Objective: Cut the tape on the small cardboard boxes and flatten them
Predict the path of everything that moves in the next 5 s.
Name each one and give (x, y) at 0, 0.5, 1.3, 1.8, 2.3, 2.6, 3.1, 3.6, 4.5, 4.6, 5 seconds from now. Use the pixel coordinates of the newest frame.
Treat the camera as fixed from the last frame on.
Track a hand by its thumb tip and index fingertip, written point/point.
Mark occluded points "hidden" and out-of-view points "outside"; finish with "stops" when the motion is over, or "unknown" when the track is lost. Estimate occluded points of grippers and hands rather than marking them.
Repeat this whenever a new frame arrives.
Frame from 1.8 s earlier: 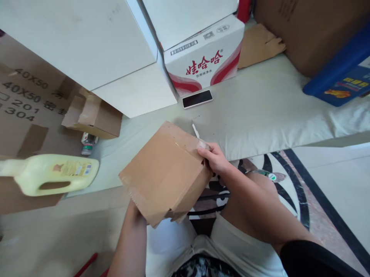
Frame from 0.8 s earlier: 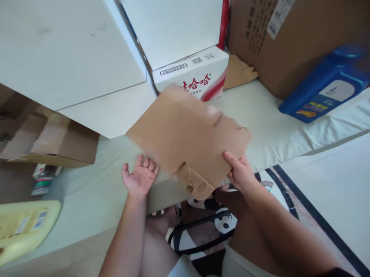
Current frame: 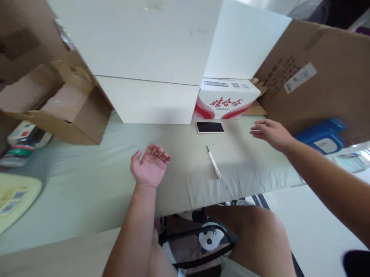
small brown cardboard box: (65, 108) (70, 114) (173, 177) (183, 173) (182, 142) (193, 158) (174, 170) stops
white utility knife: (214, 163) (214, 163) (214, 163) (214, 163) (214, 163) (214, 163) (214, 163) (208, 162) (222, 191) (224, 188) (220, 193)
left hand: (141, 146)/(154, 147) (71, 168)/(84, 168) (67, 180)/(122, 163) (149, 159)/(153, 155) (160, 153)/(167, 158) (183, 182)/(173, 192) (154, 155)/(147, 143) (157, 155)/(149, 144) stops
right hand: (254, 123)/(257, 124) (63, 138)/(56, 133) (203, 185)/(197, 184) (217, 176)/(210, 165) (202, 184)/(199, 158) (223, 170)/(215, 165) (206, 187)/(197, 178) (214, 168)/(210, 156) (222, 215)/(216, 203) (225, 200)/(216, 200) (220, 199)/(208, 198)

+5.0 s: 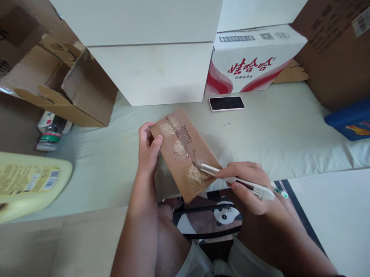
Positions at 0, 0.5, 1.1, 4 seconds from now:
small brown cardboard box: (184, 154) (186, 155) (185, 156) (187, 135)
white utility knife: (237, 181) (227, 156) (222, 143) (222, 143)
left hand: (162, 135)/(154, 125) (159, 133)/(153, 125) (158, 133)/(151, 125) (145, 135)/(153, 133)

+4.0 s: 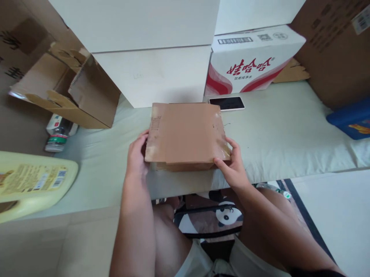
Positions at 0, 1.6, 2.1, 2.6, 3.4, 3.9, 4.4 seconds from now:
small brown cardboard box: (186, 135) (178, 148) (221, 139) hidden hidden (287, 75) (287, 75)
small brown cardboard box: (71, 89) (71, 89) (71, 89) (71, 89) (71, 89) (135, 130) (191, 165)
right hand: (213, 157)/(223, 139) (237, 144)/(229, 141) (277, 173)/(273, 182) unknown

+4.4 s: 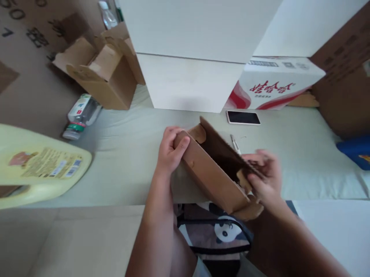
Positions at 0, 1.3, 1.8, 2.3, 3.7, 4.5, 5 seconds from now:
small brown cardboard box: (219, 171) (207, 153) (201, 153) (200, 164) (203, 161) stops
white utility knife: (235, 145) (235, 145) (237, 151) (234, 165) (263, 184) (275, 202) (283, 159)
left hand: (187, 136)/(189, 135) (177, 137)/(177, 121) (163, 130)/(165, 133) (173, 136)/(165, 141) (176, 135)/(167, 142) (178, 135)/(168, 140) (176, 134)/(165, 139)

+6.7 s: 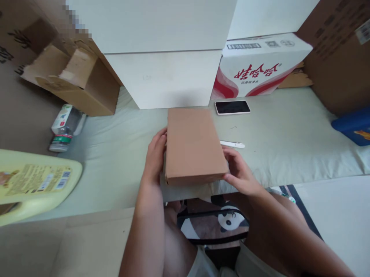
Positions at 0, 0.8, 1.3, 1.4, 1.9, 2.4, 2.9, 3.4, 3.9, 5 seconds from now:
small brown cardboard box: (194, 146) (196, 142) (195, 142) (195, 142) (192, 141) (193, 139) (195, 139) (194, 139) (194, 139) (194, 143)
right hand: (222, 175)/(217, 151) (220, 163)/(219, 144) unknown

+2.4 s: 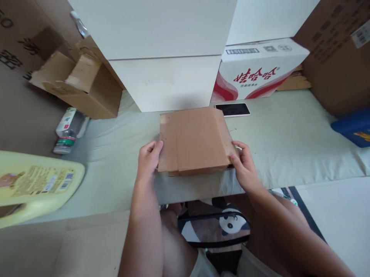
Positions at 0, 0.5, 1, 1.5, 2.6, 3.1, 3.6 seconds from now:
small brown cardboard box: (194, 141) (195, 141) (195, 140) (195, 141) (194, 144) (237, 146) hidden
left hand: (164, 141)/(155, 154) (165, 140)/(158, 151) (165, 141)/(162, 151) (165, 141)/(157, 154) (168, 143)/(155, 156) (166, 143)/(158, 155) (177, 142)/(169, 154)
right hand: (229, 155)/(231, 144) (231, 156)/(231, 149) (232, 153)/(228, 150) (235, 150)/(228, 150) (236, 152)/(230, 154) (290, 152)/(285, 158) unknown

